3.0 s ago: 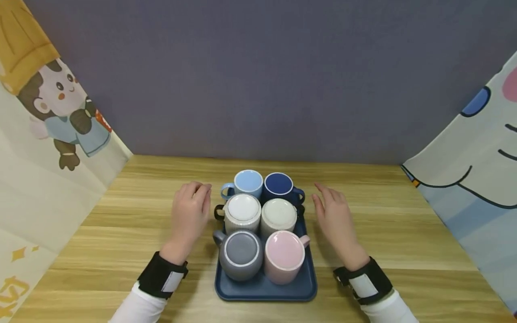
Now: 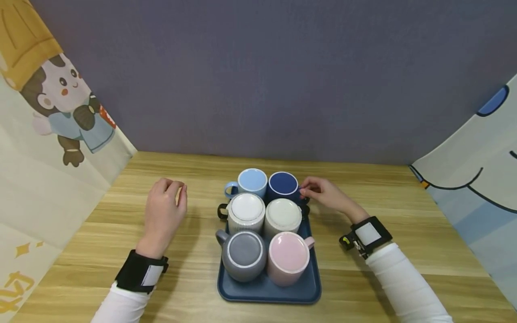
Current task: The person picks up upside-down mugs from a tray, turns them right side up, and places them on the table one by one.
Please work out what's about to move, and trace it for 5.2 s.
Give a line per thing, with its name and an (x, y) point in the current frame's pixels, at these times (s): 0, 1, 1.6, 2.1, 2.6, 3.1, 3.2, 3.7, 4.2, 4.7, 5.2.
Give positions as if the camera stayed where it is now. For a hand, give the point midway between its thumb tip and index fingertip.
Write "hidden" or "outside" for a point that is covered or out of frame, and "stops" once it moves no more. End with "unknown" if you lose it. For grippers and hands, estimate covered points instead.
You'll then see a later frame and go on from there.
dark blue mug: (283, 186) (283, 186) (291, 182) (293, 178) (296, 168) (296, 159) (295, 157) (293, 153) (290, 145) (290, 138) (287, 131)
left hand: (184, 189) (186, 189) (190, 183) (199, 175) (202, 168) (217, 163) (220, 163) (238, 167) (254, 163) (272, 167) (284, 165)
right hand: (303, 193) (304, 192) (314, 185) (319, 180) (324, 174) (324, 168) (325, 167) (320, 165) (317, 159) (315, 152) (309, 145)

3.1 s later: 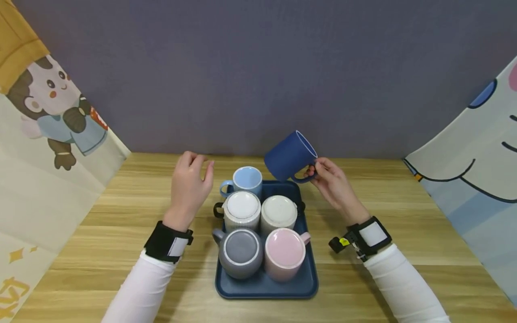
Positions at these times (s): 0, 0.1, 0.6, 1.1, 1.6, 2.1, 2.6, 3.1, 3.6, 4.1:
dark blue mug: (290, 156) (289, 154) (287, 150) (284, 142) (283, 136) (280, 129) (278, 125) stops
left hand: (211, 162) (214, 162) (233, 165) (248, 161) (267, 164) (278, 162) (275, 155) (273, 151) (270, 147) (268, 145)
right hand: (319, 164) (319, 163) (314, 161) (311, 155) (309, 149) (303, 142) (299, 140) (295, 144) (291, 146) (285, 145)

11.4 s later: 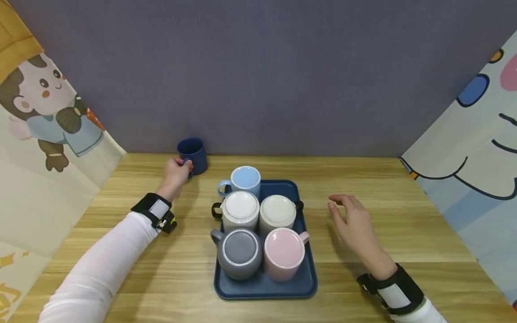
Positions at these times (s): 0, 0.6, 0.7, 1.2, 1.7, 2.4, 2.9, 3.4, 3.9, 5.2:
light blue mug: (245, 179) (245, 179) (245, 179) (245, 179) (245, 179) (245, 179) (246, 179) (246, 178) (244, 172) (245, 130)
left hand: (187, 162) (198, 151) (204, 153) (228, 174) (232, 182) (230, 187) (230, 186) (231, 184) (228, 175) (222, 141)
right hand: (334, 202) (337, 203) (338, 204) (341, 206) (341, 205) (342, 205) (343, 204) (344, 205) (344, 204) (319, 180)

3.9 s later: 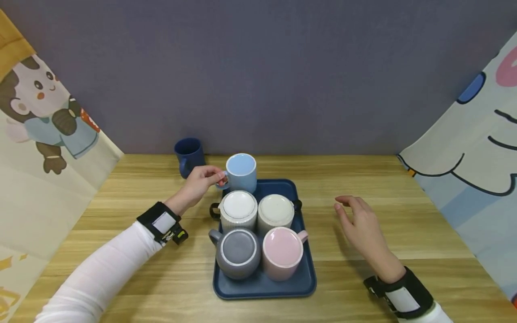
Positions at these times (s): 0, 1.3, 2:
light blue mug: (242, 172) (242, 132) hidden
left hand: (226, 175) (219, 142) unknown
right hand: (341, 203) (316, 179) unknown

